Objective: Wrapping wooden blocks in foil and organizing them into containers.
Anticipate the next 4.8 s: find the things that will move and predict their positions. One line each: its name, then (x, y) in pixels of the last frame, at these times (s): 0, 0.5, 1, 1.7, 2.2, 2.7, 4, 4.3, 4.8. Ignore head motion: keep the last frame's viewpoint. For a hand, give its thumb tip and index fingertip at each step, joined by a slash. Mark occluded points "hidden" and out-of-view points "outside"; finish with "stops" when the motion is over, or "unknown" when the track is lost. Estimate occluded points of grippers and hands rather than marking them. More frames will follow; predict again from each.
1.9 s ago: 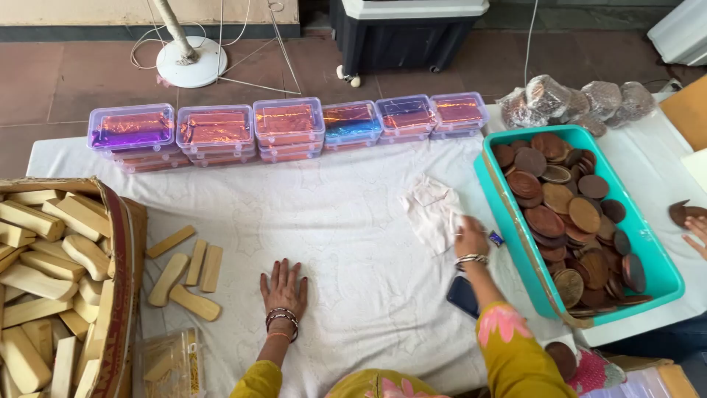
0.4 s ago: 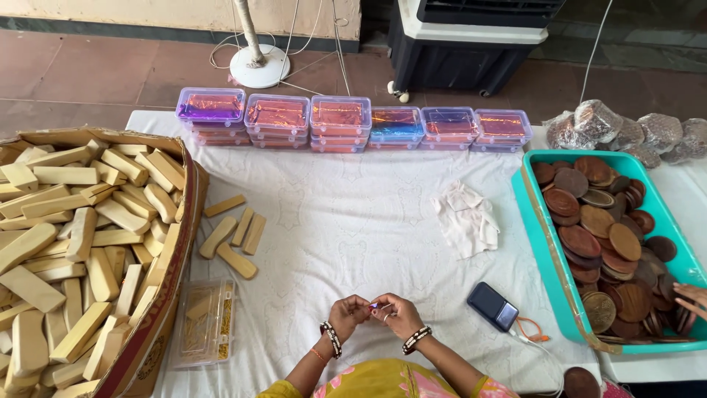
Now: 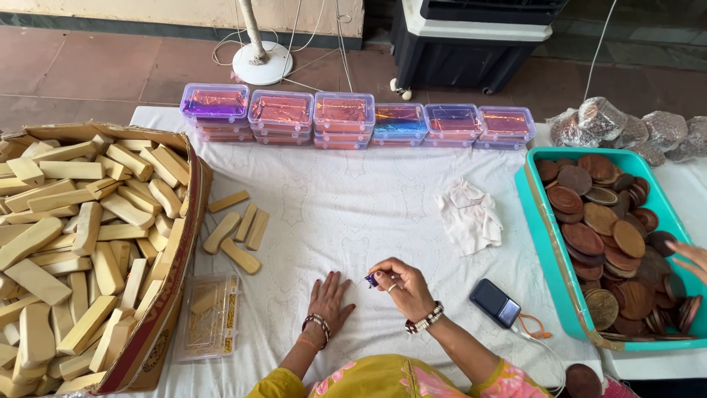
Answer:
purple candy wrapper: (371, 281) hidden hidden hidden hidden (425, 269) (368, 286) (370, 300) (380, 274)
left hand: (355, 303)/(348, 278) (351, 302)/(345, 279) (353, 302)/(346, 279) (354, 302)/(347, 279) (353, 301)/(347, 278) (354, 301)/(348, 278) (365, 290)/(363, 292) (369, 306)/(365, 306) (375, 278)/(373, 277)

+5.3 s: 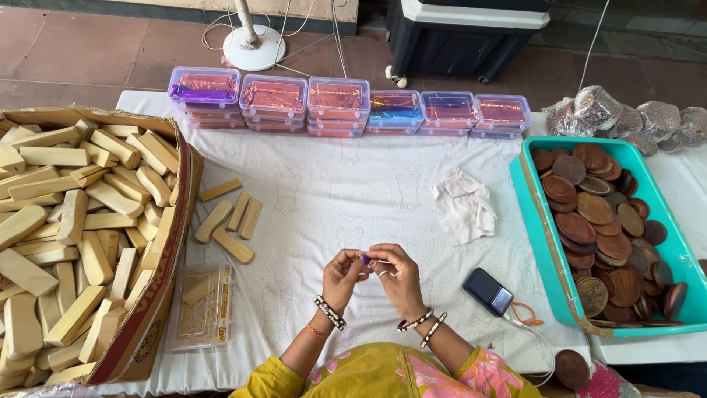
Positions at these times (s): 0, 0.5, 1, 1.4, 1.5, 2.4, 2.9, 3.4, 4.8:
purple candy wrapper: (365, 260) (366, 284) (366, 287) (362, 289) (364, 288) (361, 294) (363, 298) (369, 286) (367, 260)
left hand: (361, 261)/(364, 257) (359, 281)/(365, 280) (361, 285)/(368, 283) (360, 286)/(368, 282) (363, 288)/(367, 281) (359, 292)/(367, 287) (359, 297)/(364, 292) (365, 283)/(367, 281) (365, 261)/(363, 262)
right hand: (373, 262)/(368, 253) (373, 282)/(371, 277) (371, 286)/(371, 280) (368, 287)/(367, 277) (369, 285)/(368, 280) (369, 296)/(373, 290) (373, 298)/(372, 294) (361, 299)/(371, 281) (376, 257)/(375, 258)

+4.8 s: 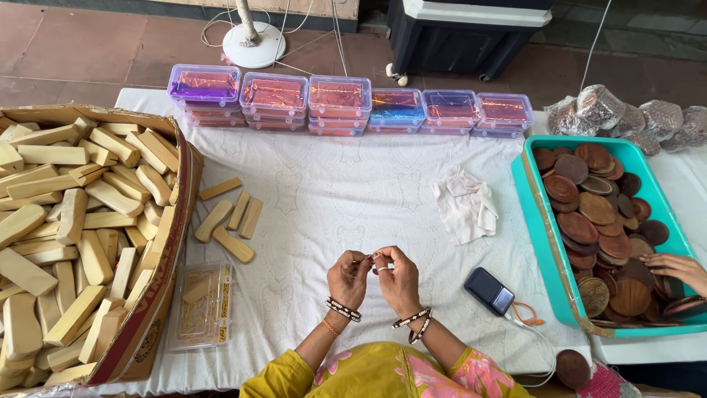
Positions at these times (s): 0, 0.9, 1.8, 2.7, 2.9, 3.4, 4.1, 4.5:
purple candy wrapper: (369, 258) (369, 264) (371, 292) (366, 275) (353, 276) (355, 297) (362, 290) (374, 301)
small round tan candy: hidden hidden hidden (367, 283) (354, 285) (350, 308) (337, 238) (337, 238)
left hand: (368, 259)/(366, 260) (365, 268)/(366, 264) (364, 292)/(370, 284) (351, 268)/(354, 267) (338, 268)/(342, 266) (348, 292)/(338, 281) (329, 276)/(328, 270) (347, 270)/(332, 249)
right hand: (378, 254)/(377, 256) (381, 259)/(376, 263) (380, 283)/(375, 285) (368, 261)/(365, 264) (359, 263)/(356, 265) (361, 271)/(359, 272) (363, 274)/(364, 279) (402, 274)/(406, 261)

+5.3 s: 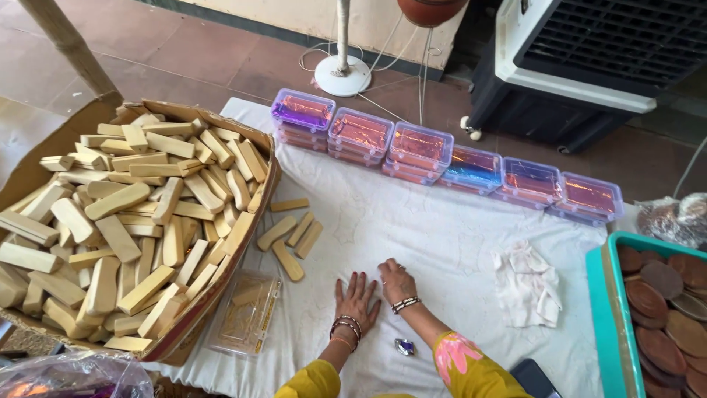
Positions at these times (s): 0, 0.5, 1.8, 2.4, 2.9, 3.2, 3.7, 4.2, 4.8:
white wiping cloth: (527, 285) (527, 285) (527, 285) (530, 272) (375, 335) (421, 328) (431, 340) (432, 337) (434, 333)
left hand: (379, 304)/(373, 281) (378, 307)/(375, 288) (404, 372)/(400, 363) outside outside (262, 279)/(258, 265) (171, 288)/(159, 292) (125, 235)/(130, 223) (201, 240)/(174, 239)
right hand: (385, 278)/(381, 270) (437, 332)/(434, 322) (405, 355)/(400, 345) (530, 290)/(542, 282) (377, 362)/(380, 356) (444, 335)/(450, 327) (418, 353)/(417, 325) (419, 347)/(418, 323) (420, 347)/(421, 323)

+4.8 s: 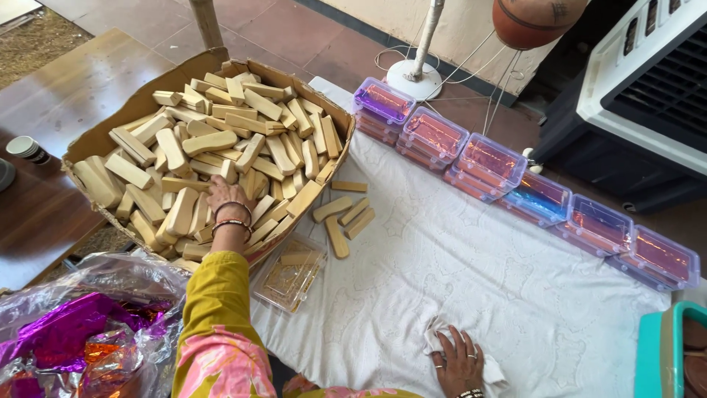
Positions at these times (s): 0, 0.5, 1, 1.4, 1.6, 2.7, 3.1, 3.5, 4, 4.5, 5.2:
white wiping cloth: (455, 344) (454, 347) (454, 352) (456, 353) (457, 352) (457, 353) (457, 354) (464, 357) stops
pale wooden block: hidden hidden hidden hidden hidden hidden hidden hidden hidden (280, 152) (354, 207)
left hand: (256, 198)/(233, 191) (236, 230)/(213, 223) (260, 215)/(243, 203) (257, 211)/(251, 198) (273, 200)/(251, 194) (288, 211)/(275, 204) (290, 217)/(273, 204) (266, 181)/(257, 165) (278, 183)/(268, 157) (295, 159)/(273, 153) (360, 213)/(350, 193)
right hand: (434, 356)/(440, 333) (435, 355)/(440, 331) (434, 355)/(440, 332) (433, 356)/(438, 332) (433, 356)/(439, 334) (434, 355)/(439, 331) (433, 358)/(439, 335) (447, 365)/(455, 345) stops

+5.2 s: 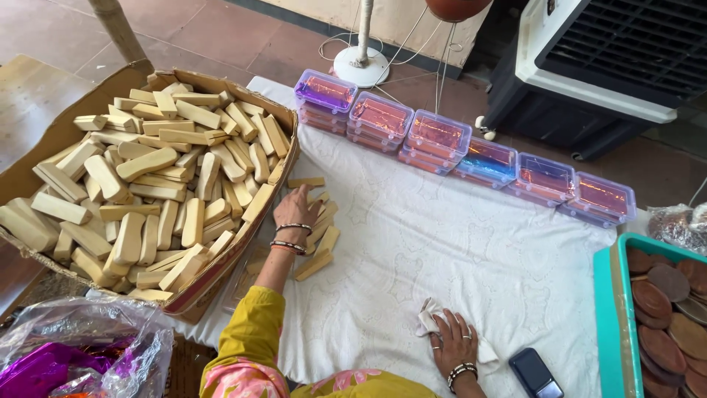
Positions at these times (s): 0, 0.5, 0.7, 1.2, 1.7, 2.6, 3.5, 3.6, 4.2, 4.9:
white wiping cloth: (446, 326) (445, 327) (443, 328) (442, 328) (440, 321) (437, 312) (399, 299) (400, 300) (433, 283) (409, 314)
pale wooden block: (327, 241) (327, 241) (327, 241) (328, 238) (346, 275) (388, 259) (435, 295) (434, 295) (432, 294) (429, 293)
pale wooden block: (314, 265) (321, 266) (324, 266) (333, 248) (348, 286) (389, 273) (395, 268) stops
pale wooden block: (315, 200) (307, 215) stops
left hand: (322, 205)/(309, 187) (340, 266)/(331, 236) (319, 273)/(317, 250) (322, 258)/(326, 245) (333, 295)/(342, 277) (378, 284)/(377, 265) (405, 299)/(410, 297) (410, 302)/(416, 305) (417, 312)/(421, 315) (422, 325)/(420, 326)
right hand: (434, 336)/(436, 313) (432, 335)/(435, 314) (431, 337)/(434, 315) (429, 337)/(431, 317) (427, 331)/(428, 310) (438, 326)/(448, 310) (416, 302)/(415, 290) (418, 305)/(417, 295) (414, 320)/(411, 305) (420, 315)/(418, 304)

